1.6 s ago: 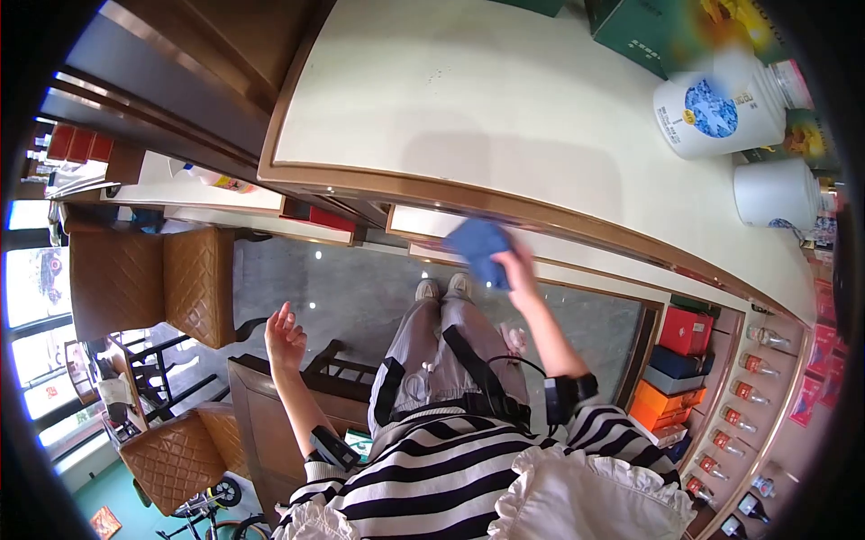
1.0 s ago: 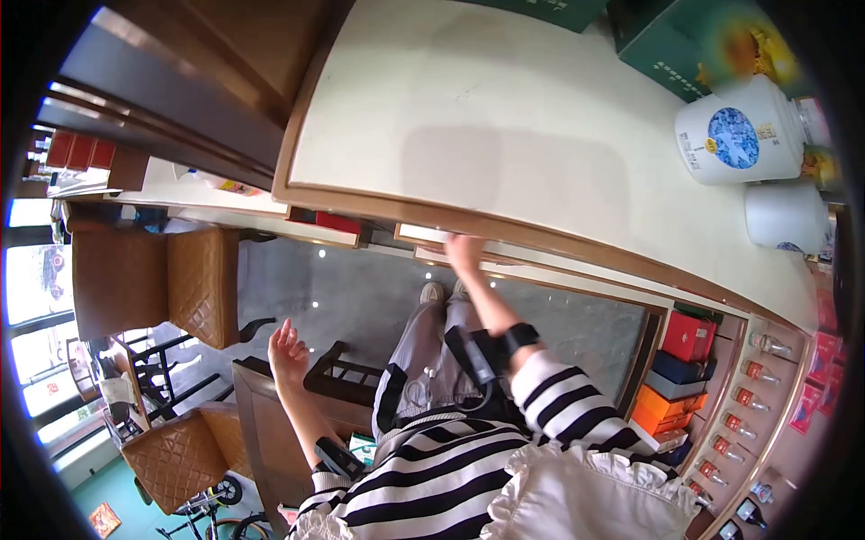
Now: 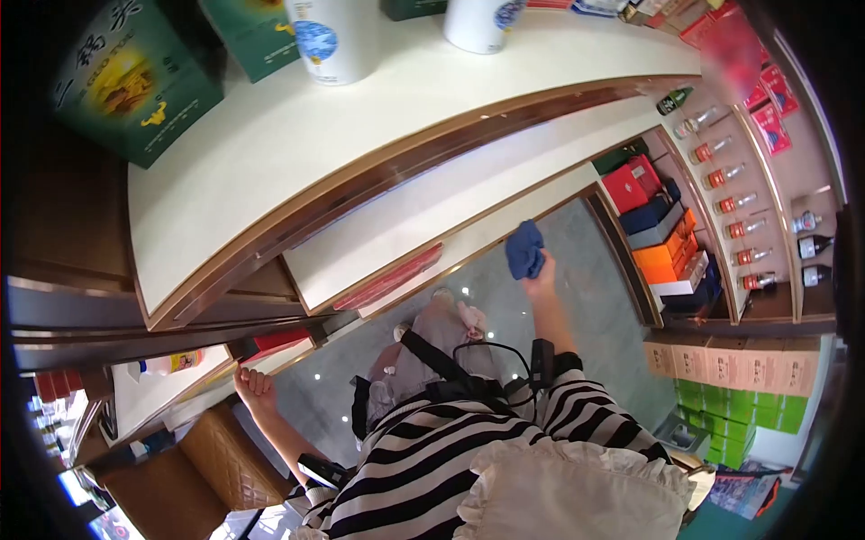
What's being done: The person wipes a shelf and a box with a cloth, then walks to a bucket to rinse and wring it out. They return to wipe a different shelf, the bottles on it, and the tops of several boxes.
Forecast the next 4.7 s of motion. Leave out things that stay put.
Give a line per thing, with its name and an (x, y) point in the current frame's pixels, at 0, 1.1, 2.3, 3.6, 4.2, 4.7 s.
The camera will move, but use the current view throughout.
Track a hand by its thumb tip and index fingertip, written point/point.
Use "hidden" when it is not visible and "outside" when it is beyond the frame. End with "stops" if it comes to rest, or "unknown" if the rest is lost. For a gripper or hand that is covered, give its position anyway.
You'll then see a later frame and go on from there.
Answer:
blue cloth: (524, 250) (579, 153) (553, 158) (539, 166) (438, 221) (494, 209)
left hand: (236, 365)/(244, 380) (328, 339)/(333, 324) (310, 208)/(250, 200) (291, 179)/(243, 207) (299, 173)/(243, 214) (289, 179)/(243, 212)
right hand: (538, 248)/(528, 241) (581, 154)/(581, 139) (545, 159)/(544, 140) (536, 158)/(534, 154) (428, 231)/(418, 223) (505, 203)/(484, 195)

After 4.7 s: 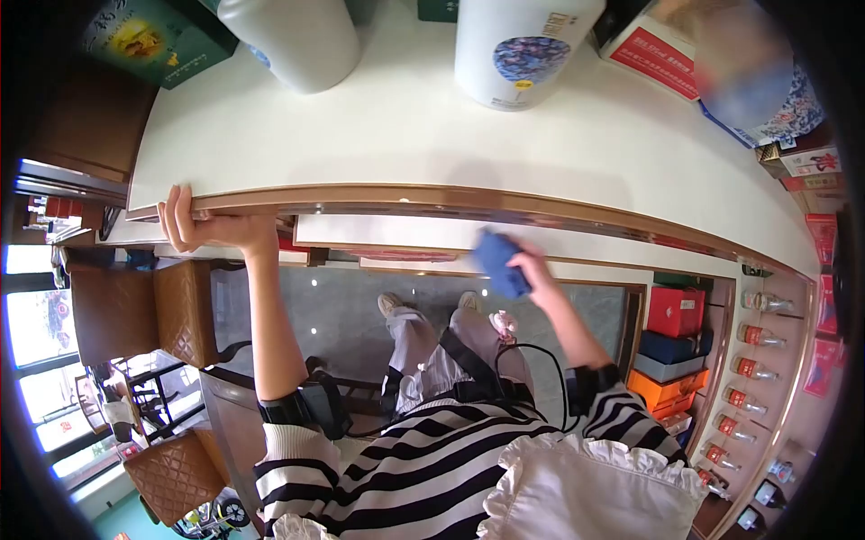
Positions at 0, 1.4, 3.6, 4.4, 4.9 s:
blue cloth: (499, 262) hidden (634, 354) (604, 399) (581, 424)
right hand: (512, 264)/(501, 242) (521, 231)/(525, 226) (652, 363)/(642, 350) (614, 416)/(611, 408) (587, 443)/(587, 431)

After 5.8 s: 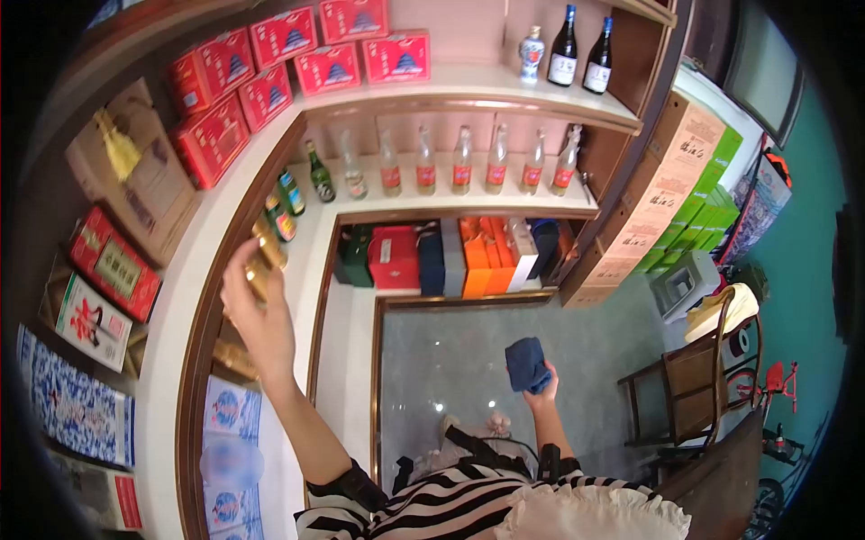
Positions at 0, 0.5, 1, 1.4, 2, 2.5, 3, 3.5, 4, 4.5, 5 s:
blue cloth: (527, 364) (554, 355) (551, 281) (574, 190) (629, 110) (619, 103) (572, 86) (589, 79) (611, 99) (535, 81) (563, 81)
left hand: (273, 273)/(255, 246) (396, 303)/(387, 286) (373, 359)/(372, 363) (387, 277)/(389, 282) (405, 289)/(403, 297) (430, 238)/(431, 245) (454, 264)/(453, 272) (449, 248)/(453, 252) (449, 258)/(450, 262) (450, 264)/(451, 271) (450, 275)/(452, 279)
right hand: (547, 361)/(532, 353) (572, 355)/(562, 347) (564, 282)/(559, 276) (586, 192)/(581, 186) (634, 107)/(635, 107) (620, 102)/(624, 99) (572, 90)/(573, 85) (594, 74)/(591, 73) (611, 96)/(615, 96) (529, 83)/(531, 79) (575, 70)/(573, 75)

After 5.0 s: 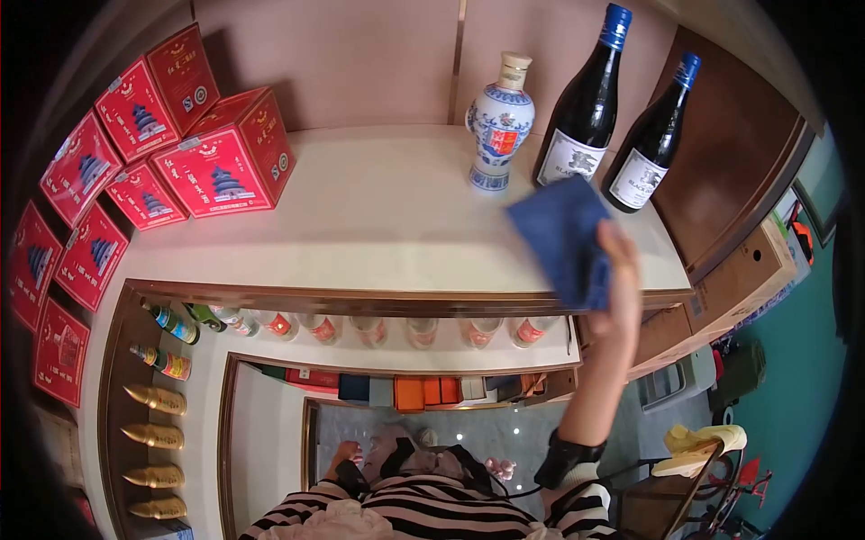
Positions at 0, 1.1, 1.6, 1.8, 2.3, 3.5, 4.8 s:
blue cloth: (565, 239) (418, 203) (245, 257) (380, 255) (433, 226) (380, 131) (258, 250)
left hand: (359, 444)/(362, 446) (318, 442)/(322, 446) (311, 431)/(315, 433) (306, 435)/(309, 438) (306, 437)/(309, 439) (300, 469)/(306, 471) (301, 457)/(305, 459)
right hand: (606, 220)/(594, 214) (407, 215)/(418, 193) (247, 253)/(247, 240) (404, 233)/(426, 222) (427, 239)/(437, 212) (375, 136)/(377, 125) (263, 268)/(250, 260)

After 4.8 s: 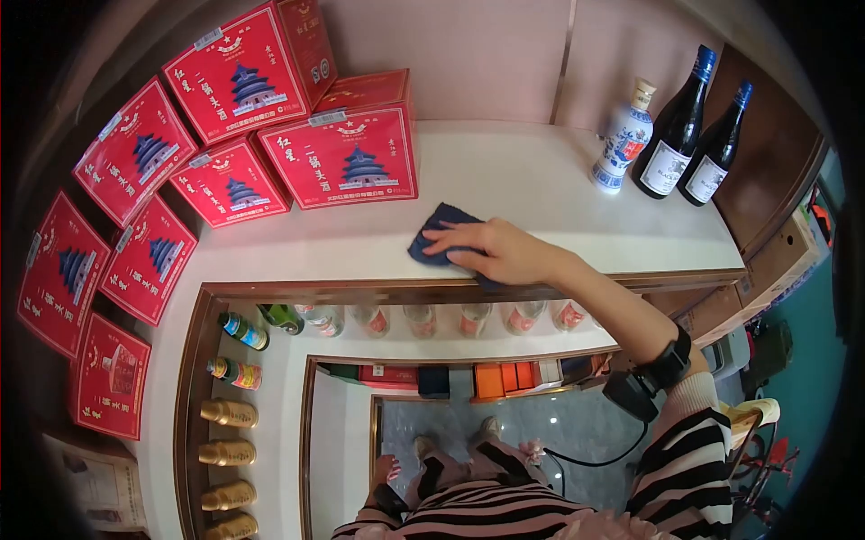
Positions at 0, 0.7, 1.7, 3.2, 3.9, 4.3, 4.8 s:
blue cloth: (449, 239) (534, 316) (341, 241) (254, 237) (263, 276) (272, 254) (195, 257)
left hand: (393, 456)/(396, 457) (378, 466)/(381, 468) (358, 468)/(363, 469) (344, 471)/(348, 471) (350, 490)/(352, 491) (340, 474)/(344, 474) (352, 492)/(357, 494)
right hand: (458, 258)/(436, 250) (578, 282)/(540, 273) (333, 266)/(337, 239) (246, 253)/(247, 233) (262, 260)/(266, 231) (267, 263)/(267, 243) (191, 273)/(190, 259)

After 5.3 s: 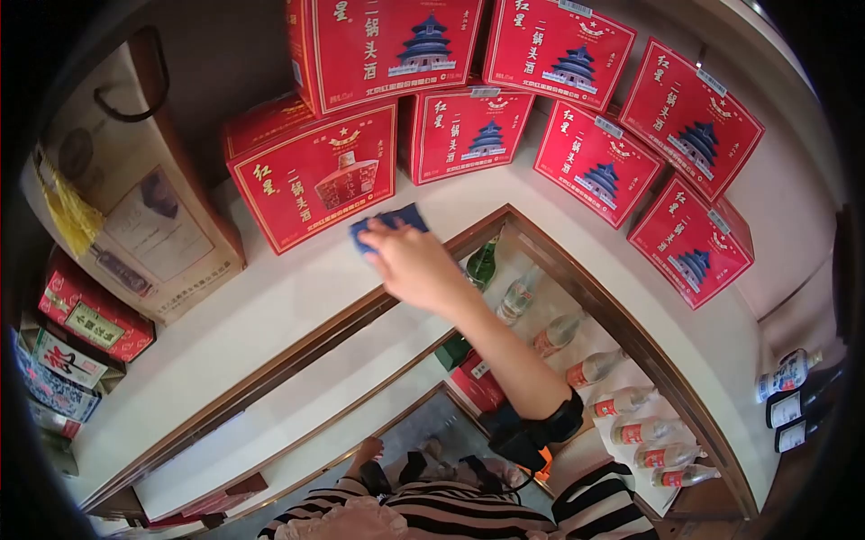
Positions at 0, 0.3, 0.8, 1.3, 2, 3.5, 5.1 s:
blue cloth: (388, 228) (285, 337) (446, 367) outside hidden hidden hidden
left hand: (382, 443)/(383, 445) (388, 450)/(387, 451) (383, 475)/(382, 473) (447, 454)/(441, 455) (579, 537)/(575, 534) outside unknown
right hand: (377, 257)/(371, 236) (277, 374)/(263, 352) (485, 344)/(446, 336) outside unknown

